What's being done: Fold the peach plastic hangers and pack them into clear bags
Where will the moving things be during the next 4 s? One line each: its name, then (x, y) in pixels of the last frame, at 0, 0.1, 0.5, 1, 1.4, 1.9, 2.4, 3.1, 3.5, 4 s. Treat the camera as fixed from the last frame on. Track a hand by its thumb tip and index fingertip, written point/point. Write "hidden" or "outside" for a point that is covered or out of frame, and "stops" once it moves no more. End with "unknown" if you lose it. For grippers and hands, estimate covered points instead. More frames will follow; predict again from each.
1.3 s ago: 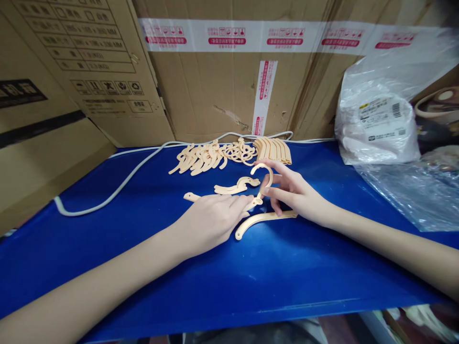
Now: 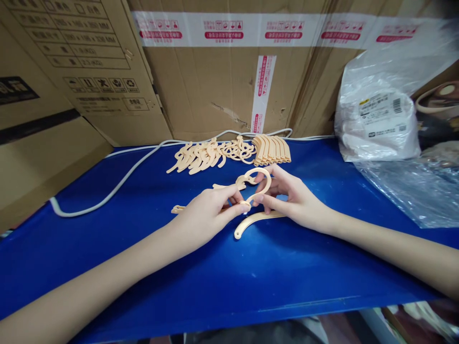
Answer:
peach plastic hanger hook with one arm: (246, 203) (246, 202) (241, 194) (244, 194) (234, 190) stops
curved peach plastic hanger arm: (264, 215) (264, 215) (264, 215) (266, 215) (258, 215) (258, 211) (262, 212) (268, 204) (270, 204) (270, 200)
left hand: (249, 204)/(243, 213) (249, 204)/(242, 213) (248, 199)/(244, 206) (252, 198)/(248, 201) (243, 186)/(240, 187) (245, 189)/(241, 191) (249, 191)/(242, 193) stops
right hand: (255, 197)/(257, 186) (256, 198)/(256, 187) (253, 199)/(247, 188) (249, 226)/(251, 215) (251, 222)/(248, 221) (255, 206)/(256, 216) (252, 205)/(248, 206) (250, 210)/(248, 202) (251, 209)/(240, 202) (252, 204)/(251, 200)

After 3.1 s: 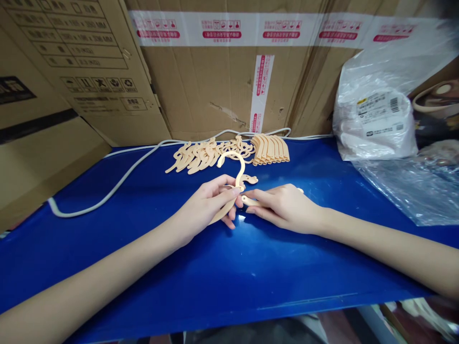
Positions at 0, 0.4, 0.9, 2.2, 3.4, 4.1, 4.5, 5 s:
curved peach plastic hanger arm: (267, 203) (268, 203) (269, 199) (271, 200) (275, 197) (275, 199) stops
left hand: (247, 189)/(242, 193) (244, 187)/(240, 191) (246, 188)/(241, 194) (245, 195)/(251, 196) (248, 199)/(251, 198) (250, 203)/(242, 204) (253, 204)/(240, 203) (243, 195)/(246, 200)
right hand: (249, 209)/(247, 202) (250, 208)/(239, 201) (251, 203)/(250, 199) (249, 207)/(253, 204) (251, 201)/(257, 201) (251, 203)/(253, 200) (249, 208)/(255, 205) (248, 208)/(254, 204)

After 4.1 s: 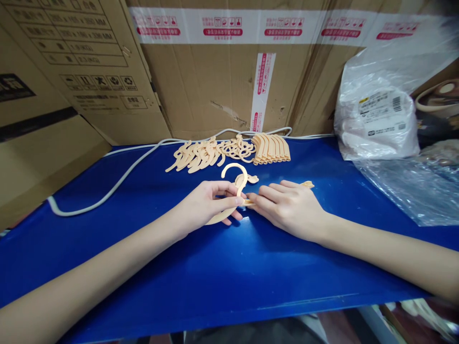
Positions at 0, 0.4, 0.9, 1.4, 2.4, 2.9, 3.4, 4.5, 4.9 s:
left hand: (251, 202)/(243, 203) (254, 203)/(241, 202) (244, 194)/(247, 199) (244, 193)/(251, 195) (244, 195)/(250, 198) (252, 203)/(244, 205) (244, 195)/(249, 198) (246, 200)/(246, 204) (246, 197)/(244, 202)
right hand: (252, 202)/(254, 199) (250, 207)/(255, 204) (249, 207)/(255, 203) (249, 206)/(254, 202) (250, 204)/(257, 203) (250, 204)/(259, 204) (250, 202)/(259, 203) (247, 210)/(253, 205) (248, 207)/(254, 203)

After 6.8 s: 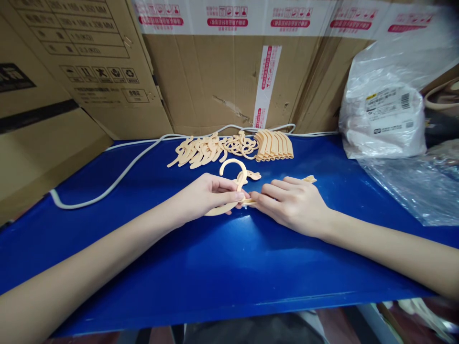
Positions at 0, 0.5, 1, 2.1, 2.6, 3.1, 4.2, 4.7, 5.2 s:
left hand: (249, 197)/(249, 204) (247, 197)/(247, 204) (247, 195)/(247, 204) (248, 196)/(253, 200) (250, 202)/(250, 209) (251, 199)/(246, 208) (247, 195)/(249, 208) (244, 192)/(241, 212) (244, 193)/(242, 215)

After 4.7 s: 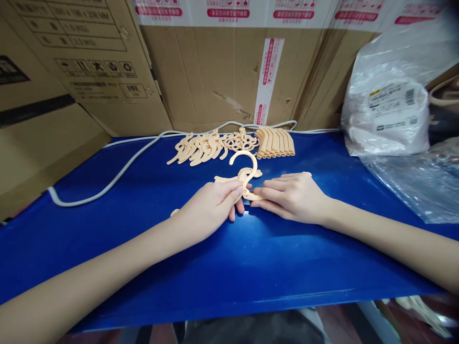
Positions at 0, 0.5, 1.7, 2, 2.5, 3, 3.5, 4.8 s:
curved peach plastic hanger arm: (278, 194) (277, 194) (279, 196) (278, 195) (277, 194) (277, 194) (276, 192) (271, 179)
left hand: (246, 189)/(243, 210) (247, 190)/(244, 212) (246, 195)/(238, 218) (246, 193)/(239, 215) (245, 193)/(237, 212) (247, 202)/(241, 201) (246, 202)/(237, 203) (247, 200)/(234, 204)
right hand: (255, 204)/(261, 199) (256, 204)/(260, 199) (258, 205)/(255, 199) (258, 206)/(254, 200) (258, 203)/(255, 199) (256, 205)/(257, 201) (254, 203)/(262, 196) (255, 193)/(264, 174)

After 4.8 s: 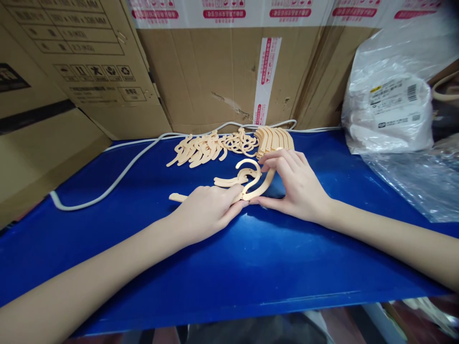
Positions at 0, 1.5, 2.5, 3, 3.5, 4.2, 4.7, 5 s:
peach plastic hanger hook with one arm: (243, 194) (265, 208) (271, 213) (270, 214) (265, 205) (262, 215) (255, 219) (255, 219)
curved peach plastic hanger arm: (268, 180) (262, 170) (263, 176) (261, 181) (257, 180) (254, 186) (257, 183) (257, 183)
left hand: (244, 201)/(232, 206) (254, 223)/(247, 219) (251, 224)/(258, 218) (251, 225)/(259, 218) (243, 215)/(244, 215) (248, 223)/(240, 224) (249, 214)/(235, 206) (237, 198)/(238, 190)
right hand: (252, 194)/(261, 175) (264, 190)/(255, 190) (266, 182)/(257, 176) (261, 184)/(254, 183) (261, 182)/(253, 183) (256, 193)/(258, 195) (255, 227)/(261, 223) (254, 226)/(259, 221)

